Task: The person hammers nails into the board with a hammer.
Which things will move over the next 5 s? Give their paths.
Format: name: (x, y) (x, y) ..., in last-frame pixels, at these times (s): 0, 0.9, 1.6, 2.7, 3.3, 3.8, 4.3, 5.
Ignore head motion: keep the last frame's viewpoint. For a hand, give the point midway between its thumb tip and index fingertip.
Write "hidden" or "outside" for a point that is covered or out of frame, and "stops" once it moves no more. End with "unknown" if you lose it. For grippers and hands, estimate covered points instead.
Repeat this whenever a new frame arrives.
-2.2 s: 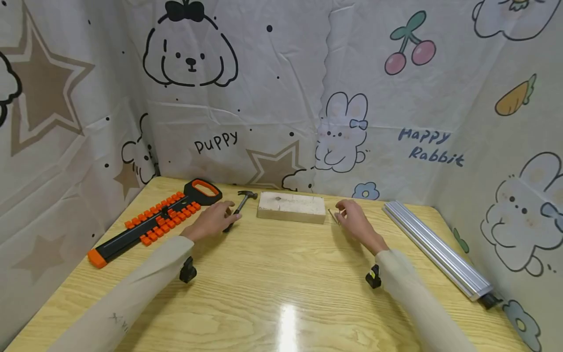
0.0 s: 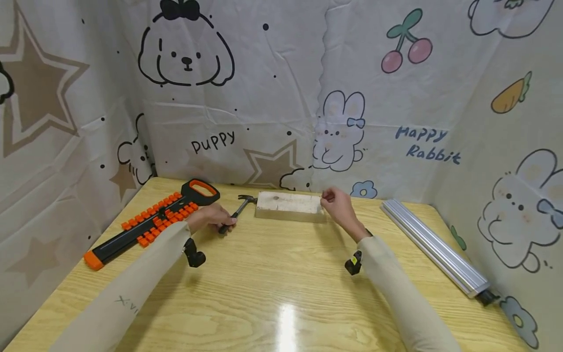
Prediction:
small claw hammer with black grip: (238, 211) (245, 189) (259, 186) (263, 181) (263, 180) (265, 176) stops
steel nail: (322, 201) (297, 195) (284, 196) stops
left hand: (237, 223) (238, 202) (250, 200) (252, 191) (252, 190) (254, 187) stops
right hand: (320, 198) (296, 190) (285, 190) stops

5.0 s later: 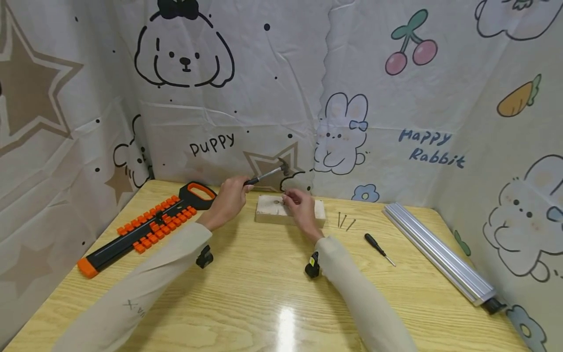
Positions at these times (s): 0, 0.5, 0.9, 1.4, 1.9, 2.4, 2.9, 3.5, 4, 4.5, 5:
small claw hammer with black grip: (265, 175) (266, 181) (268, 182) (264, 180) (268, 175) (266, 174) (269, 179) (268, 186) (267, 188) (270, 192) (267, 187)

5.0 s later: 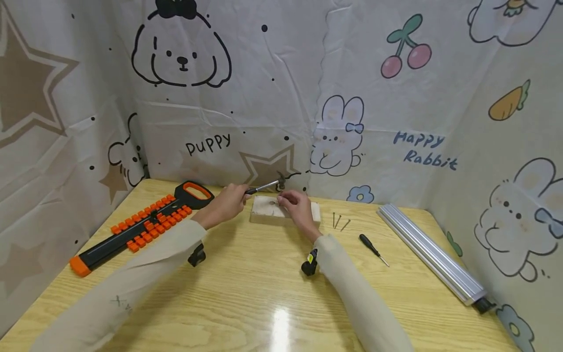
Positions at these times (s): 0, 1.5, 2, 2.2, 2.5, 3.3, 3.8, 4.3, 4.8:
small claw hammer with black grip: (263, 187) (248, 179) (249, 183) (251, 185) (250, 187) (252, 192) (253, 196) (256, 193) (260, 194)
steel nail: (333, 220) (333, 220) (333, 220) (333, 220) (333, 221) (333, 223) (329, 221) (330, 209) (303, 202)
left hand: (250, 197) (257, 195) (255, 200) (254, 201) (252, 204) (251, 210) (251, 213) (253, 211) (255, 209)
right hand: (278, 197) (278, 196) (286, 195) (299, 194) (317, 198) (331, 213) (333, 219) (328, 209) (305, 196)

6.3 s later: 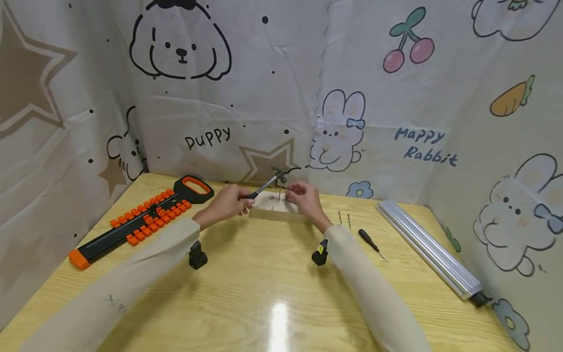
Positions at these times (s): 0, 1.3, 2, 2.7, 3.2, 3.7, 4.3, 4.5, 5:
small claw hammer with black grip: (262, 188) (270, 181) (273, 187) (271, 188) (274, 175) (270, 173) (272, 185) stops
left hand: (254, 202) (260, 191) (262, 195) (258, 199) (263, 185) (260, 188) (259, 191) stops

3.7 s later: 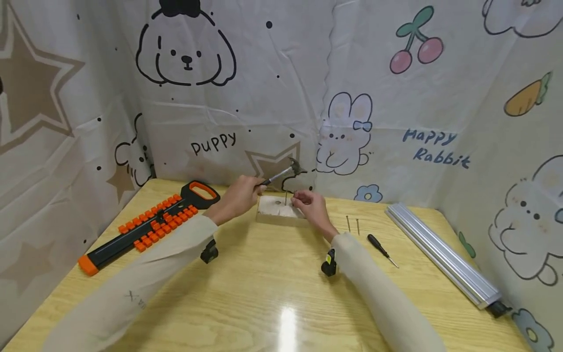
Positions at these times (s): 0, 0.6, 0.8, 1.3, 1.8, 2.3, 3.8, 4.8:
small claw hammer with black grip: (276, 177) (278, 189) (279, 188) (277, 187) (273, 191) (267, 196) (263, 200) (268, 195)
steel nail: (348, 224) (348, 224) (348, 224) (348, 224) (349, 223) (350, 222) (323, 197) (300, 199)
left hand: (265, 192) (265, 196) (266, 197) (265, 199) (269, 203) (267, 208) (259, 212) (258, 206)
right hand: (292, 197) (292, 199) (292, 199) (292, 199) (313, 198) (345, 212) (321, 193) (298, 195)

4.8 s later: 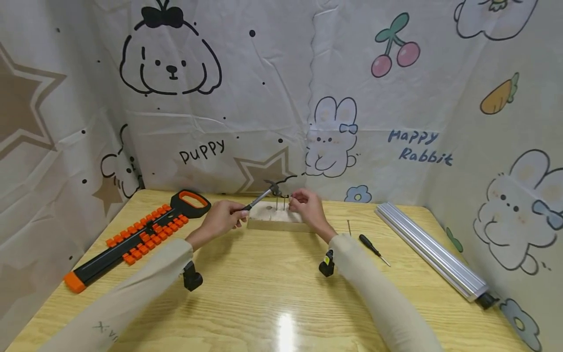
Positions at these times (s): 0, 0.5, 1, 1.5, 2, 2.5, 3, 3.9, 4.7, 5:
small claw hammer with black grip: (258, 199) (261, 193) (266, 189) (271, 180) (274, 190) (274, 194) (272, 197) (277, 193) (273, 179) (272, 197)
left hand: (249, 212) (252, 204) (257, 198) (262, 193) (263, 197) (261, 201) (259, 203) (262, 198) (263, 196) (262, 210)

